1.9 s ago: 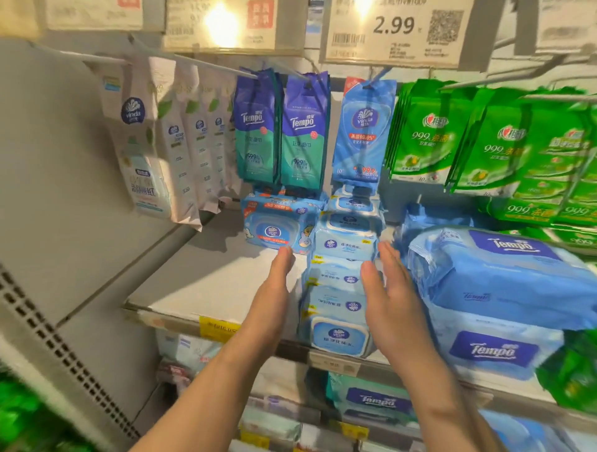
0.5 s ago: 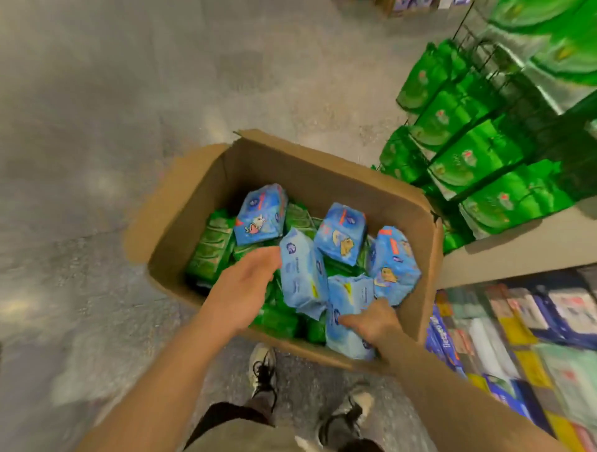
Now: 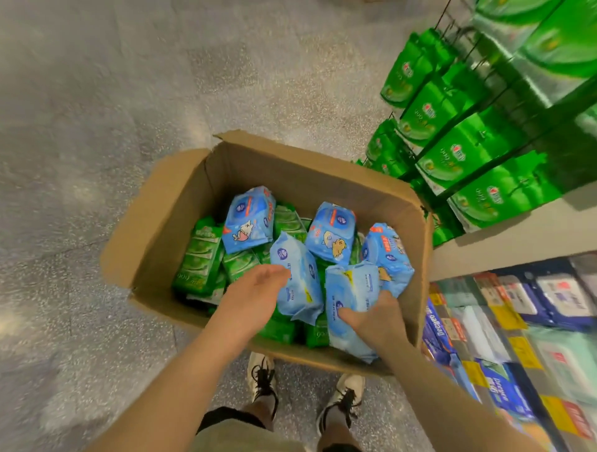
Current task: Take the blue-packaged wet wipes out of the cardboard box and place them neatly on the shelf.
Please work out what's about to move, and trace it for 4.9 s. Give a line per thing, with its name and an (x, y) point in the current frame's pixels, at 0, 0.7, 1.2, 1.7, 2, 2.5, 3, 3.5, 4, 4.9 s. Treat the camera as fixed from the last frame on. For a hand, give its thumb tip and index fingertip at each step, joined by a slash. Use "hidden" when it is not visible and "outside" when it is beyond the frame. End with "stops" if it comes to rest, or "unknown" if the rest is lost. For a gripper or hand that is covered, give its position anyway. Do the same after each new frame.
light blue wet wipes pack: (353, 308) outside outside outside outside outside outside stops
light blue wet wipes pack: (298, 278) (298, 278) (298, 278) (298, 278) (298, 278) (298, 278) (298, 278) (298, 278) (294, 274) (451, 242)
left hand: (287, 267)/(289, 269) outside unknown
right hand: (335, 312)/(365, 300) outside unknown

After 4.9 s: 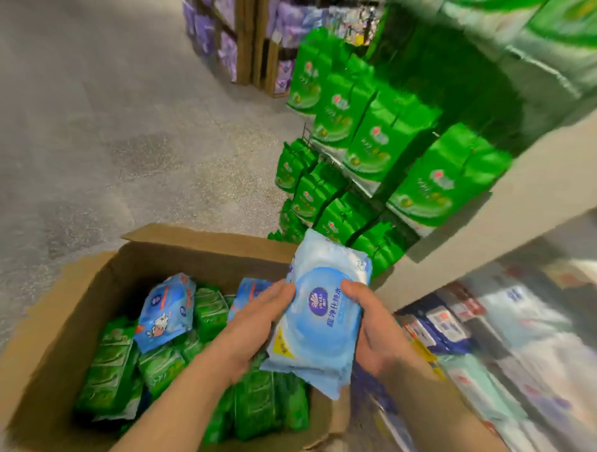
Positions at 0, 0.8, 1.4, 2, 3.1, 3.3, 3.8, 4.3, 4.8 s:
light blue wet wipes pack: (319, 312) outside outside outside stops
blue cartoon wet wipes pack: hidden hidden hidden hidden (292, 332) (295, 332) (287, 338) (450, 339) outside
left hand: (294, 280)/(296, 281) outside outside outside (195, 356)/(195, 344) (192, 357)/(190, 343) (227, 337)/(224, 329) (444, 325)/(422, 304) outside
right hand: (331, 288)/(320, 281) outside outside outside (269, 316)/(299, 314) (267, 316)/(299, 307) (272, 330)/(296, 315) (438, 336)/(437, 283) outside

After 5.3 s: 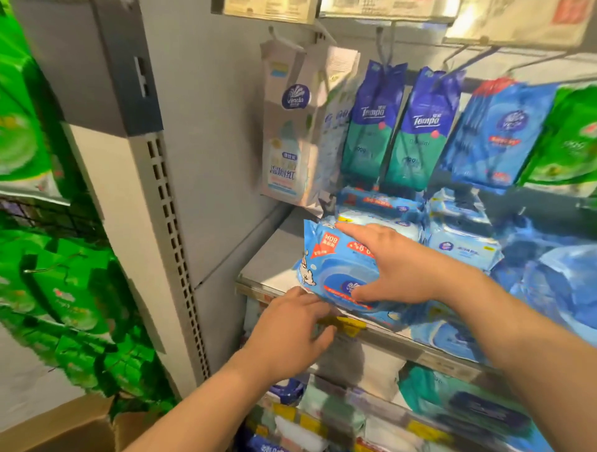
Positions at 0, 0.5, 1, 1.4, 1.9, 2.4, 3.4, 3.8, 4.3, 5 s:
blue cartoon wet wipes pack: (354, 275) (349, 287) (360, 291) stops
blue cartoon wet wipes pack: outside outside outside outside outside outside (109, 439) (211, 306) (258, 262) (291, 235)
left hand: (335, 327)/(341, 311) (328, 253)/(331, 253) (155, 334)/(187, 306) outside outside outside outside/(94, 396) (180, 348)/(108, 265) (260, 274)/(223, 247) (303, 251)/(281, 250)
right hand: (351, 293)/(337, 220) (339, 313)/(340, 235) (183, 349)/(187, 282) outside outside outside outside/(123, 385) (245, 330)/(192, 259) (287, 248)/(262, 204) (351, 229)/(342, 214)

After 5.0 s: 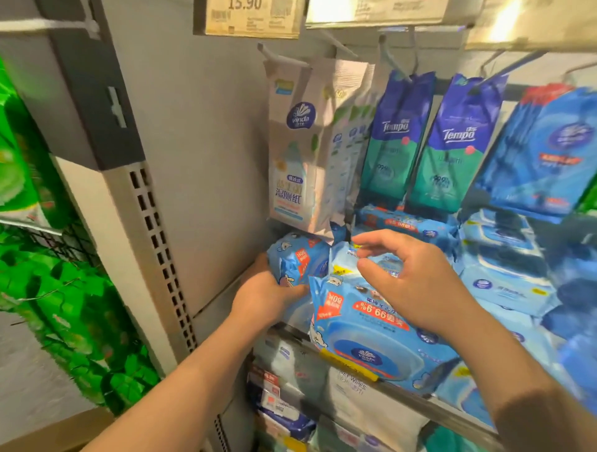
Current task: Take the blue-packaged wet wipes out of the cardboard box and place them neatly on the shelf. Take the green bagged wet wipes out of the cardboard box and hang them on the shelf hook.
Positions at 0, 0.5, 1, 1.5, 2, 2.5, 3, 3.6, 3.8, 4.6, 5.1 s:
blue cartoon wet wipes pack: (300, 261) (320, 247) (318, 243) (318, 243) (318, 243) (318, 243) (318, 243) (318, 243) (318, 243) hidden hidden
blue cartoon wet wipes pack: outside outside outside outside outside outside outside (171, 361) (225, 319) (297, 255) (277, 276)
left hand: (310, 280)/(287, 278) (325, 249)/(316, 243) (118, 392)/(142, 356) outside outside outside outside outside/(137, 371) (242, 353)/(201, 307) (312, 273)/(281, 242) (233, 352)/(222, 302)
right hand: (361, 263)/(352, 245) (355, 260)/(347, 242) (83, 392)/(94, 346) outside outside outside outside (222, 371)/(188, 363) (253, 334)/(236, 329) (371, 307)/(365, 301) (277, 316)/(316, 278)

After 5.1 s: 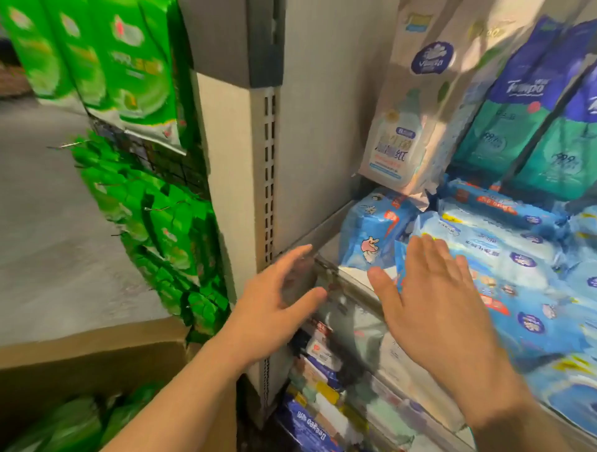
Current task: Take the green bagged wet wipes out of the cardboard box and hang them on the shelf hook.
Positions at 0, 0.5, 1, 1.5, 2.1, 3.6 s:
green bag of wet wipes: hidden outside outside outside outside (114, 403)
left hand: (327, 291)/(316, 245) outside/(7, 416) outside outside outside outside/(2, 442)
right hand: (380, 267)/(410, 241) (93, 403)/(91, 380) outside/(175, 443) outside/(70, 451) outside (102, 410)/(134, 390)

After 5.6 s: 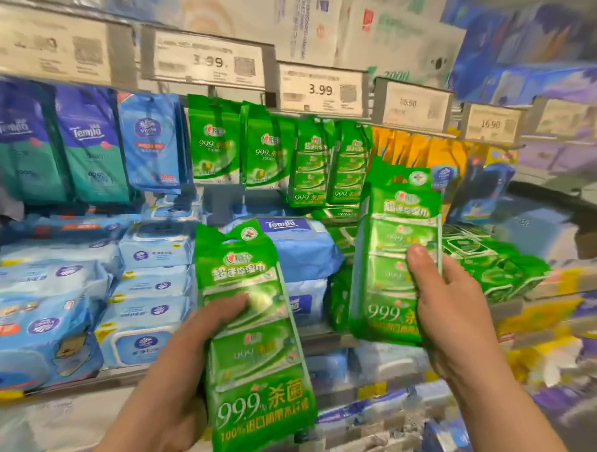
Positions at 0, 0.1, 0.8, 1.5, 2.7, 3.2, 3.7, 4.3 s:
green bag of wet wipes: (396, 252) (425, 238) (484, 212) (425, 192) (389, 166) stops
green bag of wet wipes: hidden hidden (355, 297) (335, 280) (396, 263) (432, 265) (481, 230) (465, 210)
right hand: (415, 237)/(397, 245) (445, 225)/(421, 231) (475, 200)/(479, 224) (424, 212)/(400, 219) (415, 217)/(386, 246) (426, 239)/(430, 260) (511, 223)/(490, 200) (495, 201)/(481, 176)

